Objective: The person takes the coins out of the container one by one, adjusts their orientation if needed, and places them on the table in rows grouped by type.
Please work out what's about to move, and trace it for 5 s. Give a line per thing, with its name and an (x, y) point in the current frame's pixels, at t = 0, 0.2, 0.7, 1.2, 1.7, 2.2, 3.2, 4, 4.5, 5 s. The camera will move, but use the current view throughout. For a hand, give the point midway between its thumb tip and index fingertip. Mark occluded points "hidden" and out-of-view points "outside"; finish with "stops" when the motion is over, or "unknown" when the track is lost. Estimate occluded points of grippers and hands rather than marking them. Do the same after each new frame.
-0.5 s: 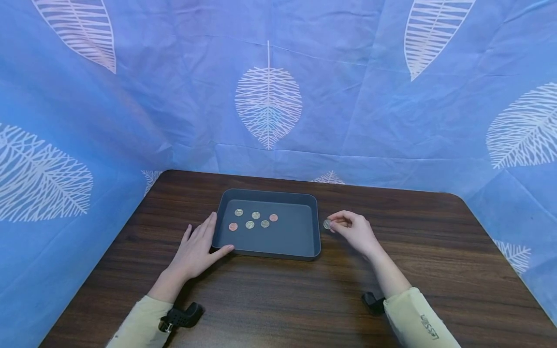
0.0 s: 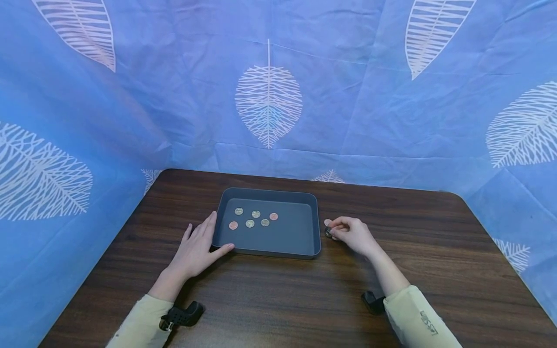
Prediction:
right hand: (337, 229) (337, 230) (338, 233) (339, 233) (338, 233) (335, 226) (298, 218) (275, 219) (271, 218) (268, 220)

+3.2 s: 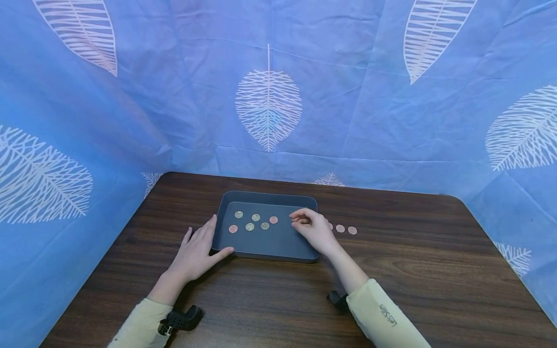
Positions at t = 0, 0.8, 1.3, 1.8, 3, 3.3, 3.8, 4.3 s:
right hand: (298, 221) (275, 222) (271, 221) (268, 223) (270, 225) (270, 227) stops

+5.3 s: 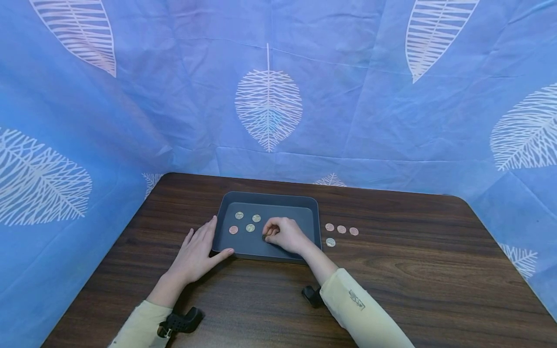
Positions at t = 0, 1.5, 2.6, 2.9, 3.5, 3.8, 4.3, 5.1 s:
gold coin: (265, 237) (287, 236) (326, 229) (333, 230) (341, 236) (342, 240) stops
right hand: (270, 237) (293, 237) (331, 226) (341, 227) (349, 233) (349, 237) stops

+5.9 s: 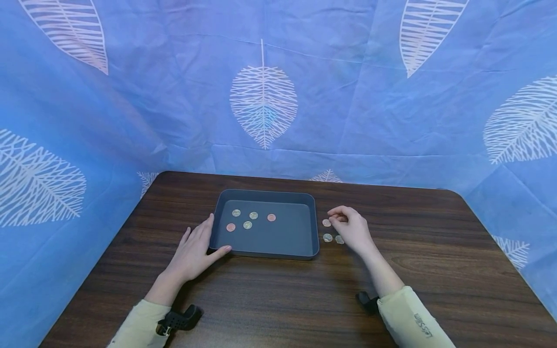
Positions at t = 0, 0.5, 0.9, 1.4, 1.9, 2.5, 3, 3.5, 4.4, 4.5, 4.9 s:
copper coin: (272, 217) (272, 217) (272, 217) (272, 217) (272, 217) (271, 218) (270, 220) (269, 220) (277, 222) (280, 221) (295, 218)
right hand: (337, 217) (313, 214) (298, 214) (286, 215) (279, 215) (275, 215) (275, 219) (275, 218) (284, 217) (287, 218) (302, 216)

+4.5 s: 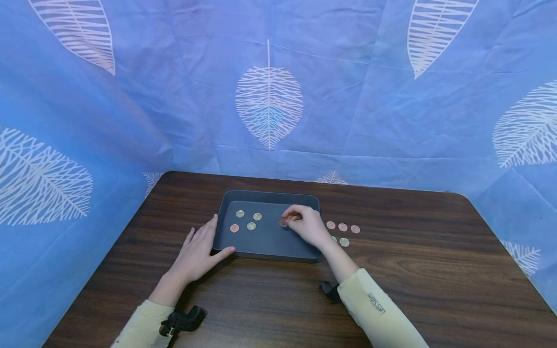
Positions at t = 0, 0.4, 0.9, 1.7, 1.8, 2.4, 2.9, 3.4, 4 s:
copper coin: (284, 222) (299, 219) (324, 218) (353, 223) (356, 224) (366, 227) (369, 230) stops
right hand: (291, 219) (306, 217) (332, 215) (362, 220) (365, 221) (374, 222) (378, 228) stops

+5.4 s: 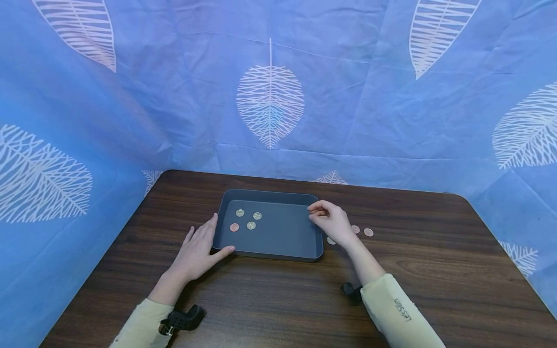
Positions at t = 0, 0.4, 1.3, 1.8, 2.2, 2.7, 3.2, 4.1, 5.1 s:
gold coin: (251, 225) (251, 225) (251, 225) (251, 225) (250, 224) (250, 226) (251, 227) (256, 221) (318, 213)
right hand: (316, 213) (294, 215) (261, 222) (256, 220) (255, 222) (254, 224) (254, 226) (262, 220) (323, 210)

